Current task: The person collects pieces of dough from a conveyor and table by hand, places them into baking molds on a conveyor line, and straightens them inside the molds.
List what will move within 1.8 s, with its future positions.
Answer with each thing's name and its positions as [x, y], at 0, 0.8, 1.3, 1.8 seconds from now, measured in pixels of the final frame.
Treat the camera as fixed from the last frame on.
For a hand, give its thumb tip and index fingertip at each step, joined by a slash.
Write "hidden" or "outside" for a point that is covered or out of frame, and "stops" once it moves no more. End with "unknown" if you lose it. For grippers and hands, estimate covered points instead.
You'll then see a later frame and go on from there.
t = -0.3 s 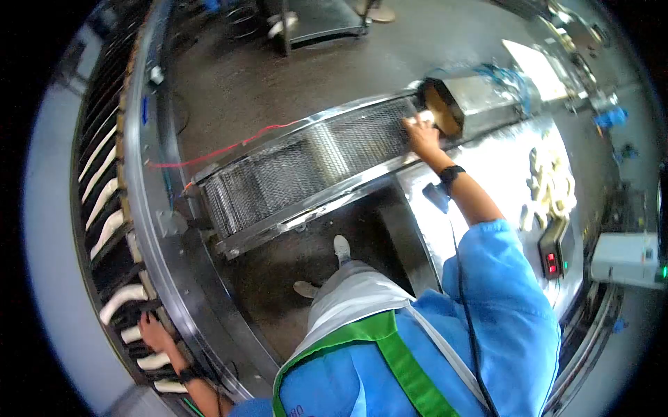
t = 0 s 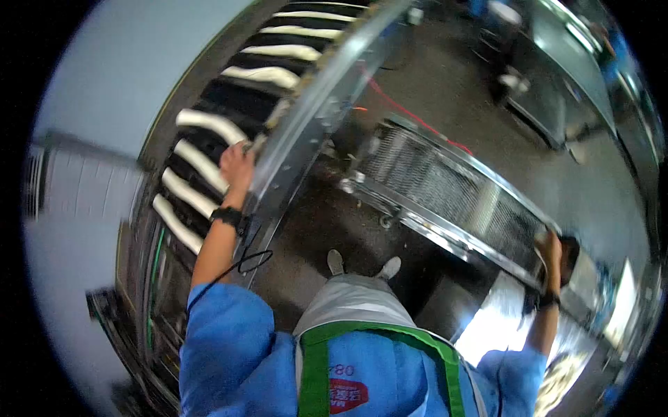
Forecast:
small white dough piece: [542, 239] [285, 130] [285, 130] hidden
left hand: [250, 152]/[244, 142] [238, 171]/[233, 174] [275, 125]/[271, 114] [326, 104]/[309, 87]
right hand: [536, 246]/[548, 228] [257, 154]/[255, 136] [471, 172]/[472, 160] [550, 248]/[563, 235]

